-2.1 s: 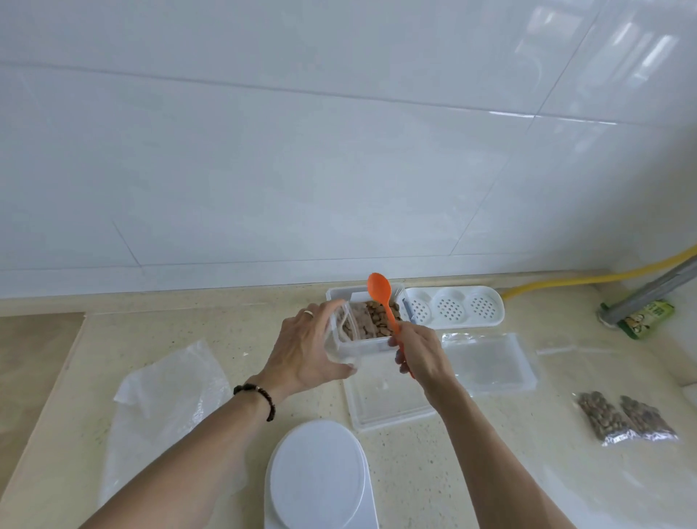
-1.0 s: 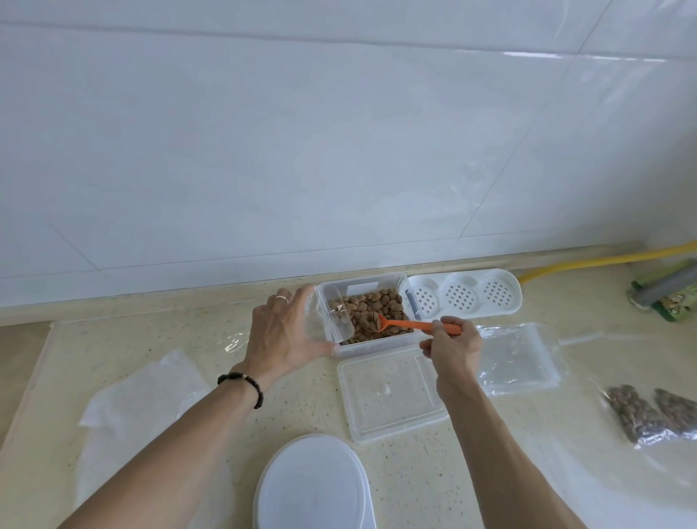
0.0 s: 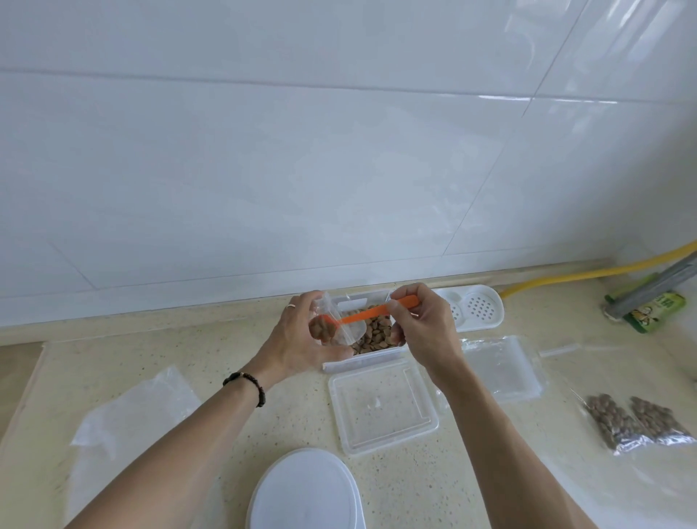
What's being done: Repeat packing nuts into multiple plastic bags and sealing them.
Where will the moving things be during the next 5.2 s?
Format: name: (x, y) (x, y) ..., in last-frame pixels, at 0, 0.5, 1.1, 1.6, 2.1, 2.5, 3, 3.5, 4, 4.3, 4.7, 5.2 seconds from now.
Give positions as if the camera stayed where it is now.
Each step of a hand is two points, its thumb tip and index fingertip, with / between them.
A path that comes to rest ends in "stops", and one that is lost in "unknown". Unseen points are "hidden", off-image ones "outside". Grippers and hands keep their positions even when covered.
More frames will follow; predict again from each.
orange plastic spoon: (366, 314) (353, 305) (376, 329) (377, 338) (386, 303) (365, 302) (381, 324) (392, 326) (375, 302) (361, 305) (399, 316) (383, 334)
clear zip bag: (325, 325) (321, 325) (304, 327) (309, 334) (327, 324) (326, 323) (312, 327) (319, 332) (324, 323) (326, 326) (321, 325) (315, 330)
left hand: (355, 353)/(327, 294) (344, 346)/(308, 285) (319, 350)/(298, 289) (321, 357)/(300, 294) (341, 345)/(320, 290) (342, 340)/(318, 287) (323, 349)/(307, 295) (325, 351)/(312, 297) (338, 339)/(313, 288) (338, 341)/(314, 290) (333, 342)/(307, 292) (327, 349)/(303, 296)
right hand: (391, 302)/(391, 301) (377, 295)/(378, 297) (399, 322)/(397, 322) (403, 335)/(401, 333) (414, 294)/(413, 294) (387, 296)/(385, 298) (402, 320)/(397, 321) (421, 330)/(419, 327) (403, 295)/(401, 294) (385, 298)/(383, 303) (422, 309)/(416, 310) (408, 329)/(404, 329)

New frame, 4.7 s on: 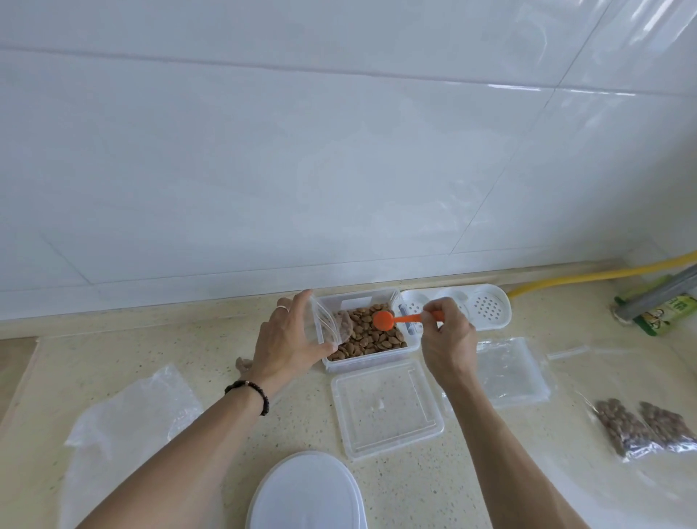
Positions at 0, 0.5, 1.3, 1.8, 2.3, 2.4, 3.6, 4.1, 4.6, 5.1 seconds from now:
orange plastic spoon: (407, 319) (389, 336) (362, 312) (421, 331) (462, 528) outside outside stops
clear zip bag: (325, 325) (318, 330) (328, 322) (343, 327) (366, 427) (367, 437) (332, 501) (322, 505) (313, 512) (313, 512)
left hand: (337, 343)/(310, 290) (330, 349)/(306, 294) (344, 337)/(319, 284) (358, 355)/(331, 288) (387, 469)/(372, 374) (386, 484)/(376, 385) (320, 479)/(326, 494) (334, 480)/(334, 468) outside/(269, 469) outside/(242, 502)
right hand: (429, 310)/(424, 311) (414, 330)/(410, 329) (384, 302)/(379, 299) (459, 337)/(456, 334) outside outside (426, 485)/(416, 482) (406, 500)/(408, 496) (371, 515)/(393, 465) outside/(358, 478)

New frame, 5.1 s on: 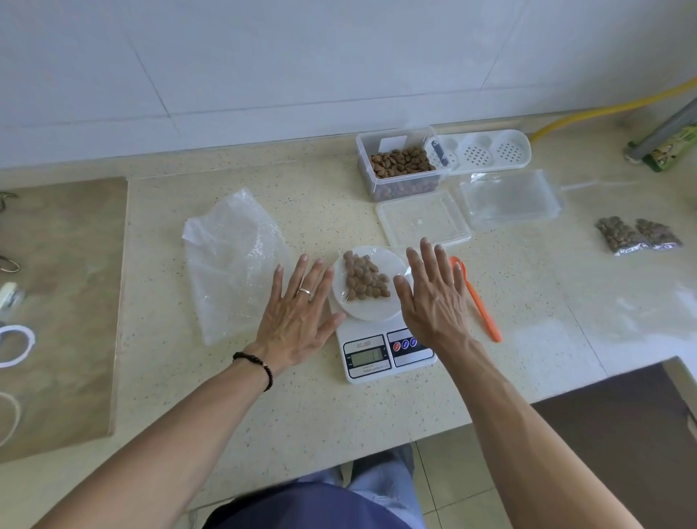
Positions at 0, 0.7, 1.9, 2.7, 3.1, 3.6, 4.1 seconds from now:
clear zip bag: (376, 276) (376, 276) (399, 231) (430, 208) (453, 218) (523, 192) (629, 156)
left hand: (340, 309)/(325, 268) (405, 273)/(392, 238) (428, 158)/(419, 183) (454, 147)/(450, 171) (492, 146)/(485, 164) (548, 138)/(540, 152) (634, 107)/(635, 118)
right hand: (402, 276)/(412, 245) (485, 287)/(491, 281) (466, 196)/(461, 215) (467, 168)/(469, 175) (495, 162)/(499, 175) (579, 156)/(574, 173) (616, 196)/(617, 187)

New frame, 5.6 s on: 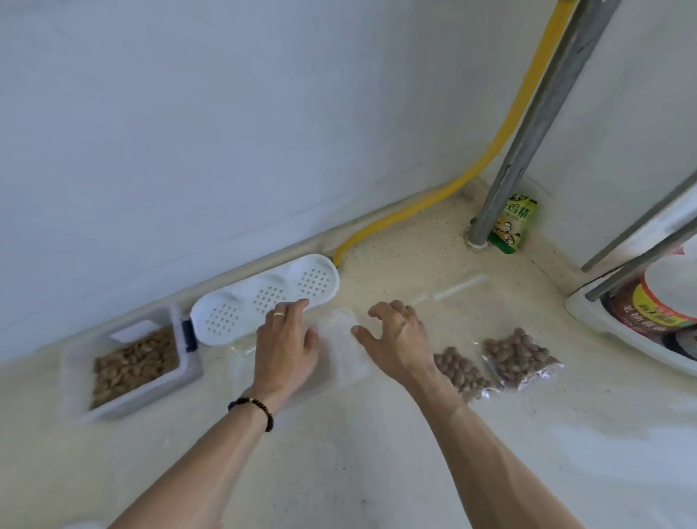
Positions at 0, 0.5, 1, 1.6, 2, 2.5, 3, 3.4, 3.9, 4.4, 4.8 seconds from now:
clear zip bag: (330, 349) (316, 356) (301, 358) outside outside outside stops
left hand: (312, 331)/(304, 302) (296, 374)/(282, 326) (270, 335)/(281, 328) (20, 521)/(15, 508) outside outside outside outside outside outside outside/(93, 503)
right hand: (354, 324)/(372, 307) (348, 339)/(356, 315) (343, 310)/(364, 295) (133, 494)/(145, 502) outside outside outside outside outside outside outside

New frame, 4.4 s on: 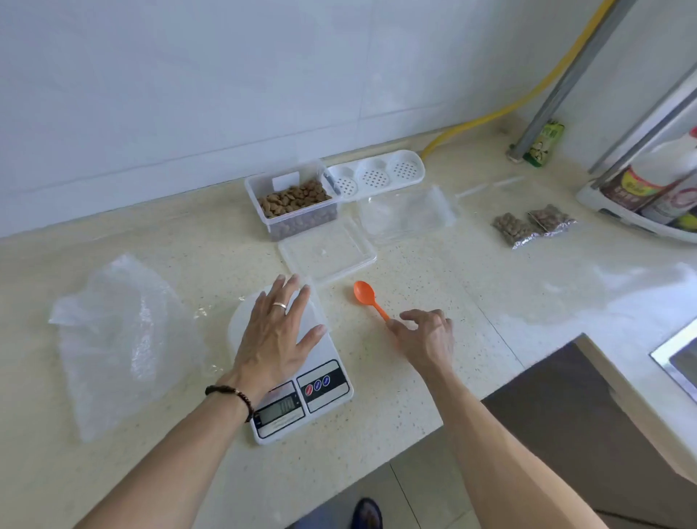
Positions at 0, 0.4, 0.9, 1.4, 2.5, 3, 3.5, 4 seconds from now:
orange plastic spoon: (381, 312) (378, 294) (324, 265) (330, 198) (303, 175) (327, 173) (324, 200) (333, 172)
clear zip bag: (245, 322) (245, 322) (277, 315) (310, 235) (274, 193) (244, 209) (244, 204) (267, 186)
left hand: (322, 322)/(304, 288) (318, 288)/(305, 263) (284, 275)/(280, 278) (266, 225)/(267, 242) (294, 220)/(265, 169) (275, 230)/(234, 189) (276, 225)/(232, 186) (280, 209)/(252, 169)
right hand: (390, 320)/(401, 315) (384, 305)/(385, 312) (325, 284)/(325, 290) (339, 222)/(332, 223) (297, 186)/(296, 197) (333, 161)/(335, 151) (338, 186)/(340, 183) (353, 159)/(355, 155)

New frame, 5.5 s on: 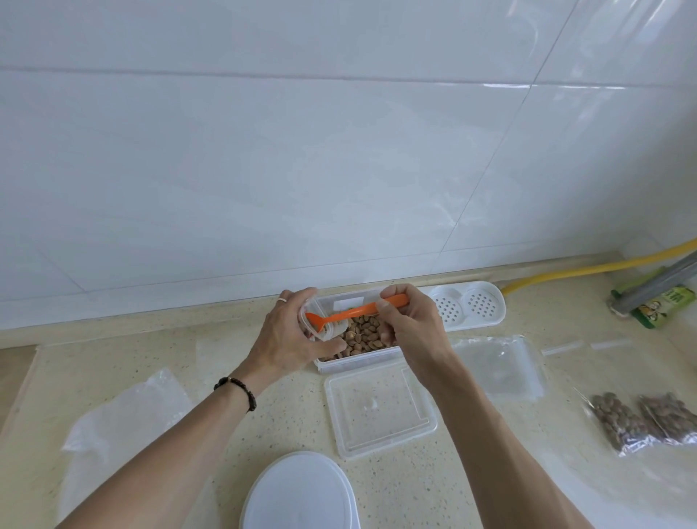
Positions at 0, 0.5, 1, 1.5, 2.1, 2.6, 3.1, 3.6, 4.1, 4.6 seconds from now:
orange plastic spoon: (357, 312) (345, 303) (391, 302) (372, 333) (393, 304) (356, 296) (391, 320) (380, 327) (366, 303) (369, 291)
clear zip bag: (316, 324) (315, 322) (306, 328) (295, 337) (318, 324) (318, 317) (300, 332) (297, 335) (322, 320) (321, 315)
left hand: (348, 345)/(316, 289) (344, 341)/(311, 288) (331, 353)/(304, 296) (320, 367)/(298, 311) (335, 346)/(308, 298) (343, 337)/(313, 291) (324, 361)/(299, 304) (321, 360)/(295, 308) (344, 341)/(315, 296) (348, 337)/(316, 289)
right hand: (382, 303)/(380, 300) (368, 294)/(366, 296) (414, 293)/(413, 293) (393, 325)/(391, 323) (424, 301)/(426, 299) (380, 288)/(379, 290) (410, 314)/(406, 314) (403, 324)/(403, 322) (393, 294)/(394, 294) (395, 286)/(394, 287)

